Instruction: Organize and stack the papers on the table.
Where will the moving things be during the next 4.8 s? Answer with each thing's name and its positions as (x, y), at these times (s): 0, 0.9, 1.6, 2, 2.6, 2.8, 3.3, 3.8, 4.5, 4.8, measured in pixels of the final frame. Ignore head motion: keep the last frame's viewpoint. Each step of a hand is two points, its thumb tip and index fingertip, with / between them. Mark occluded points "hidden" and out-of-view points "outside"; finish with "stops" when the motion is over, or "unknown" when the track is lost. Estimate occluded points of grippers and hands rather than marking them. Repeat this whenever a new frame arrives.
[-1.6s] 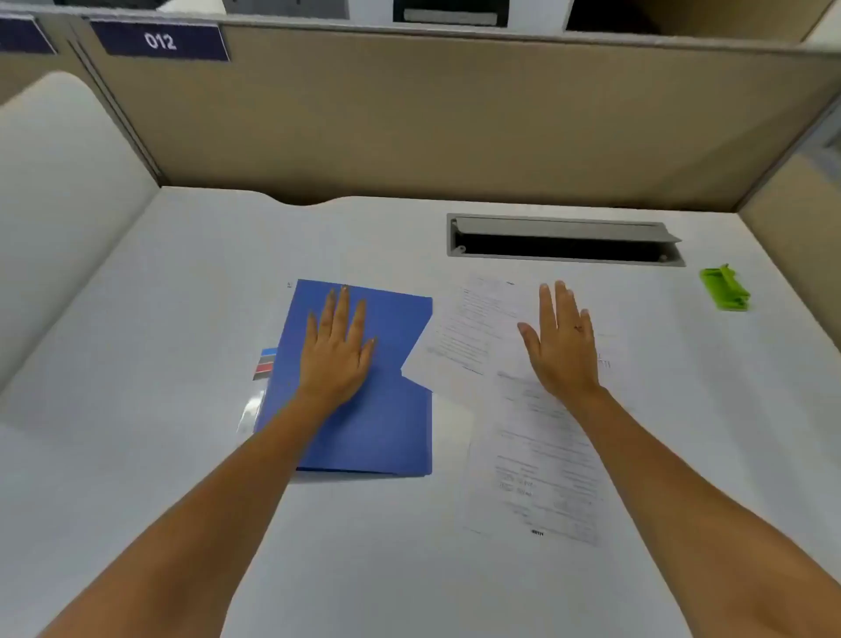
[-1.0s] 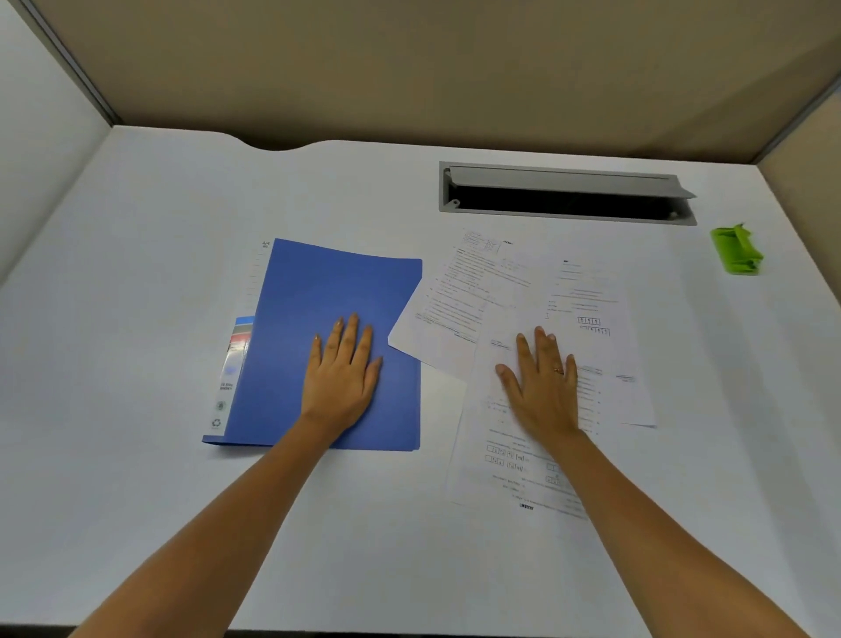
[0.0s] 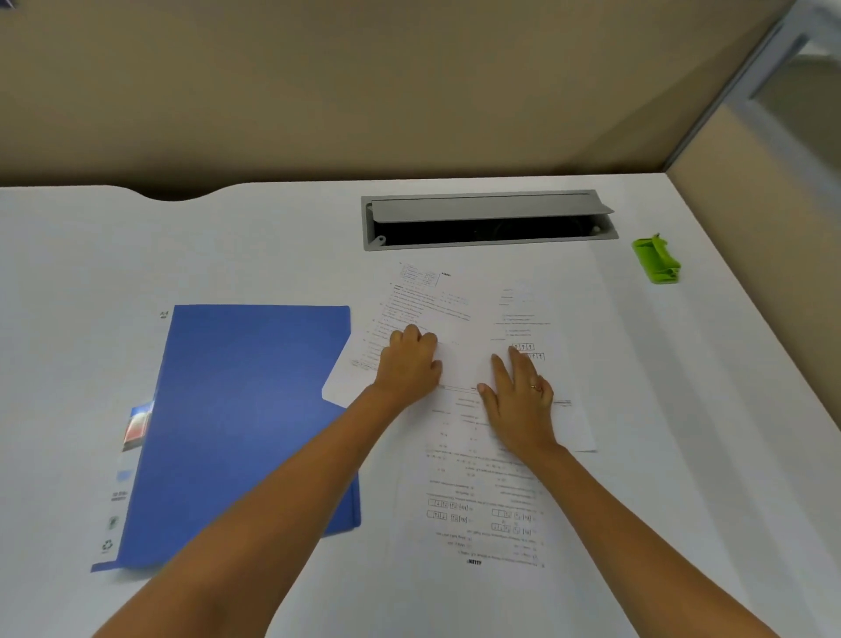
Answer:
white printed sheet with black header: (480, 447) (475, 448) (451, 293) (465, 326) (427, 372) (423, 373) (424, 372) (386, 379) (351, 460) (263, 432)
white printed paper sheet: (528, 345) (528, 345) (528, 345) (528, 345) (526, 354) (524, 354) (561, 334) (484, 330) (414, 370) (349, 356)
left hand: (436, 355)/(428, 340) (448, 356)/(441, 344) (319, 239)/(366, 256) (413, 306)/(423, 322) (387, 360)/(382, 348) (384, 363)/(383, 353) (383, 364)/(384, 354) (373, 349)/(382, 359) (367, 349)/(367, 346) (300, 335)/(302, 330)
right hand: (485, 387)/(500, 358) (482, 383)/(499, 353) (516, 281)/(515, 273) (518, 281)/(518, 272) (533, 364)/(555, 341) (523, 367)/(574, 357) (619, 331)/(625, 332) (542, 328)/(547, 328) (490, 343)/(498, 348) (463, 331)/(500, 311)

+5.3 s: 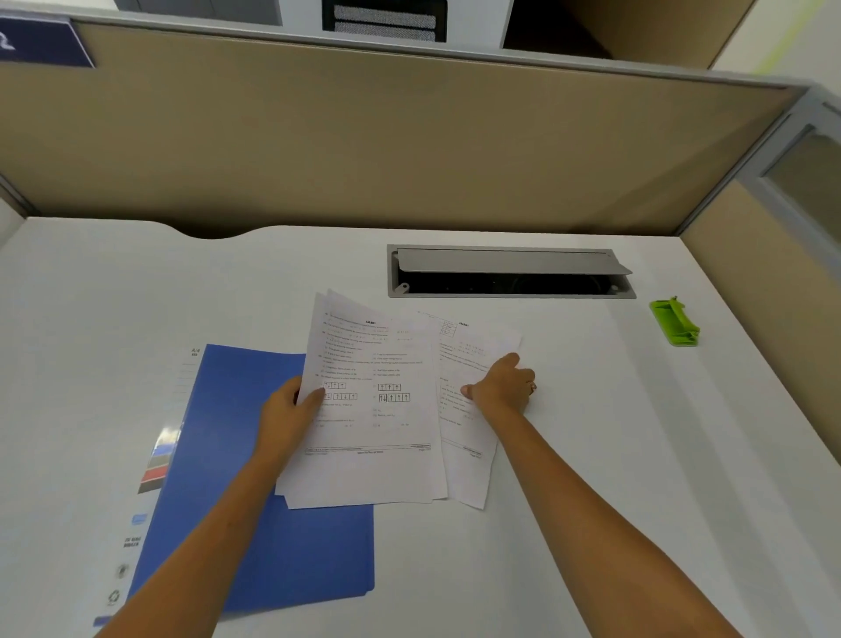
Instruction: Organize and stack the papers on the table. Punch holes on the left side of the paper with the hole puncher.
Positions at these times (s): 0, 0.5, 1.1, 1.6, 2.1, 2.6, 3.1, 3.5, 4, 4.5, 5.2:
white printed paper sheet: (372, 401) (369, 403) (319, 407) hidden hidden hidden hidden hidden hidden hidden hidden
white printed sheet with table: (467, 405) (472, 387) (392, 398) (350, 390) (372, 349) (401, 381) (418, 388) (435, 441) (446, 445) (434, 433) (434, 433)
left hand: (319, 390)/(320, 385) (318, 391)/(319, 387) (310, 377)/(321, 397) (317, 382)/(322, 370) (384, 318)/(383, 301) (397, 362)/(395, 343) (393, 369)/(395, 358) (378, 419)/(375, 407) (417, 425)/(406, 386) (569, 371)/(558, 344) (582, 341)/(573, 315)
right hand: (461, 390)/(508, 368) (524, 356)/(523, 360) (464, 356)/(463, 353) (426, 373)/(454, 362) (452, 337)/(469, 322) (455, 372)/(476, 353) (462, 389)/(481, 369) (478, 418)/(497, 389) (492, 415)/(527, 381) (634, 363)/(662, 337) (662, 325)/(679, 322)

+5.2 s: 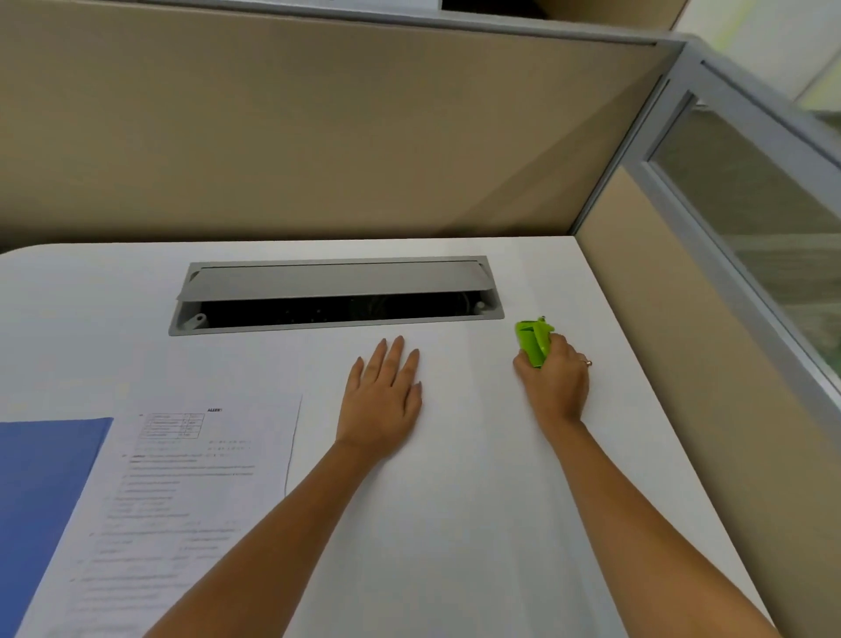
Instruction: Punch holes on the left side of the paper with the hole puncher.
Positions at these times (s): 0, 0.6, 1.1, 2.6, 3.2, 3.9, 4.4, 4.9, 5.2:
green hole puncher: (535, 342) (354, 420) (153, 510) (102, 557) (101, 547) (126, 550) (139, 548) stops
white printed sheet with table: (177, 520) (177, 520) (177, 520) (194, 539) (263, 519) (292, 519) (291, 515) (278, 504) (278, 512)
left hand: (415, 383)/(411, 347) (340, 403)/(361, 398) (155, 489)/(162, 477) (104, 534)/(116, 517) (106, 517)/(104, 506) (105, 517)/(101, 512) (122, 511)/(117, 517) stops
right hand: (525, 355)/(549, 348) (338, 442)/(372, 419) (153, 557)/(232, 479) (212, 538)/(282, 504) (298, 511)/(315, 490) (328, 515)/(335, 498) (328, 504)/(337, 488) (320, 492)/(327, 480) (318, 503)/(330, 486)

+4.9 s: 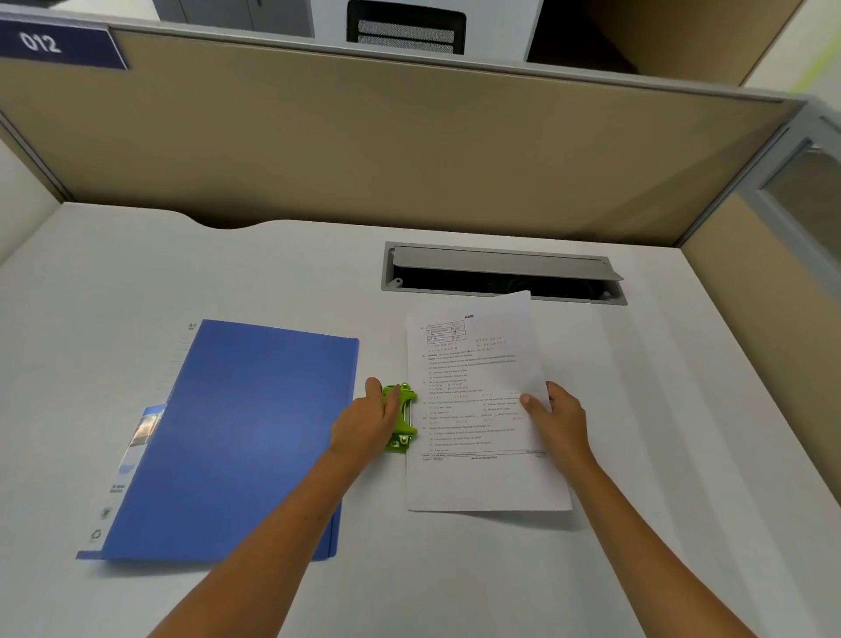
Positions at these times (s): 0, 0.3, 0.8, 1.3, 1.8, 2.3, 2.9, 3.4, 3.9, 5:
white printed sheet with table: (480, 408) (476, 415) (475, 422) (470, 417) (471, 418) (468, 421) stops
left hand: (395, 387)/(378, 398) (396, 389)/(380, 402) (394, 388)/(381, 390) (393, 388)/(388, 377) (393, 386)/(386, 371) (392, 387)/(386, 371) (396, 382)/(383, 371) (409, 372)/(394, 359) (412, 360)/(395, 348) (402, 365)/(394, 348)
right hand: (525, 395)/(524, 390) (521, 403)/(522, 397) (518, 410)/(518, 406) (514, 406)/(514, 401) (510, 404)/(509, 399) (504, 408)/(505, 398) (502, 401)/(520, 383) (524, 392)/(521, 383) (513, 392)/(516, 387) (509, 395)/(516, 389)

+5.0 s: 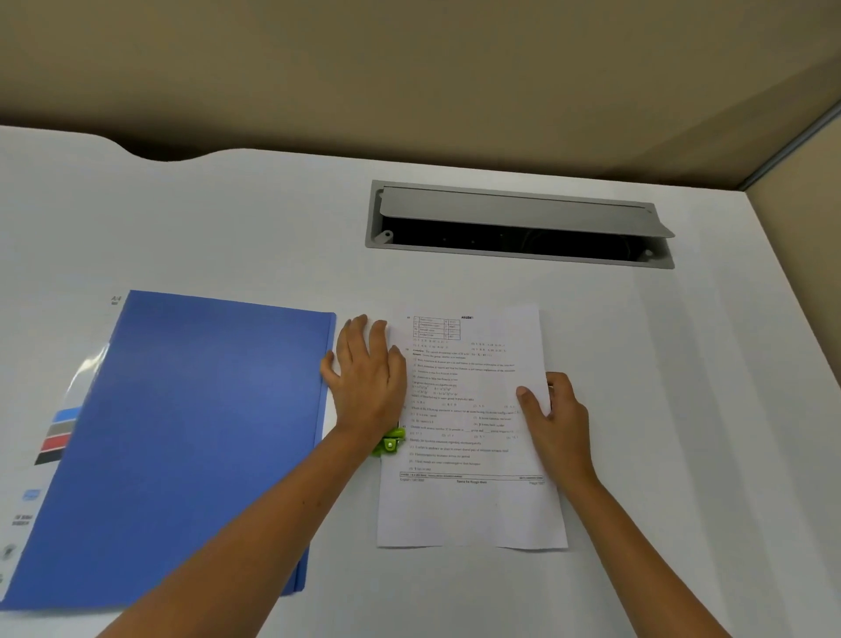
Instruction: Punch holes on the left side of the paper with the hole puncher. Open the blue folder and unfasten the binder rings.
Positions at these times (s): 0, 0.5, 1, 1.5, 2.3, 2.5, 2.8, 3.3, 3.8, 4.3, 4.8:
blue ring binder folder: (177, 437) (177, 437) (177, 437) (177, 437) (177, 437) (177, 437) (177, 437) (177, 437) (177, 437) (192, 440) (197, 455)
green hole puncher: (388, 424) (389, 422) (390, 421) (390, 415) (456, 407) (483, 416) (544, 429) (660, 433) (669, 428) (666, 440) (666, 440)
white printed sheet with table: (468, 421) (469, 419) (471, 419) (526, 433) (523, 463) stops
left hand: (388, 351)/(380, 325) (398, 349)/(385, 324) (400, 361)/(385, 331) (387, 391)/(362, 389) (458, 384)/(448, 393) (501, 397)/(460, 375) (563, 412)/(516, 379) (532, 462)/(518, 408) (522, 461)/(506, 408) (224, 418)/(199, 388) (132, 432)/(114, 386)
right hand: (522, 389)/(530, 381) (520, 389)/(532, 379) (518, 398)/(529, 378) (573, 420)/(583, 400) (475, 430)/(480, 408) (482, 431)/(491, 408) (539, 435)/(550, 433) (647, 443)/(667, 433) (634, 429)/(690, 415) (405, 448)/(405, 426) (292, 446)/(313, 431)

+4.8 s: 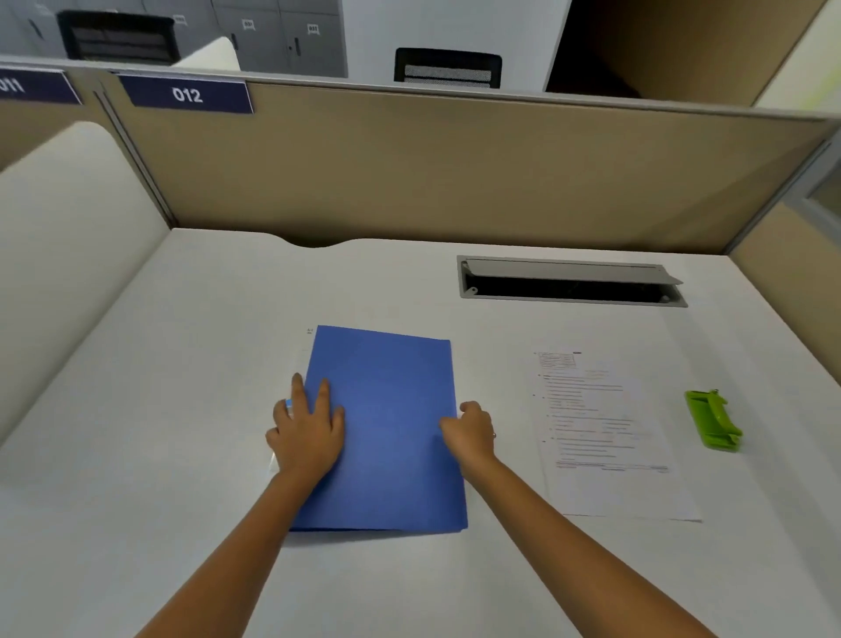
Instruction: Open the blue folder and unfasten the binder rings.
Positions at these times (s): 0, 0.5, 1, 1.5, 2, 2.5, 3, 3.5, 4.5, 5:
blue ring binder folder: (378, 429) (383, 426) (432, 371) (405, 396) (408, 406) (408, 411) (410, 410) (408, 410) (400, 414) (409, 410)
left hand: (339, 410)/(322, 381) (350, 403)/(333, 375) (409, 350)/(397, 348) (374, 282)/(378, 246) (263, 344)/(234, 318) (284, 402)/(260, 386) (424, 431)/(425, 413) (425, 436)/(424, 426) (489, 459)/(484, 417) (579, 446)/(559, 403)
right hand: (445, 422)/(453, 415) (452, 406)/(460, 410) (460, 283)/(444, 291) (469, 287)/(460, 304) (564, 367)/(576, 358) (535, 408)/(565, 407) (443, 427)/(437, 416) (438, 436)/(444, 423) (544, 402)/(539, 395) (628, 422)/(662, 420)

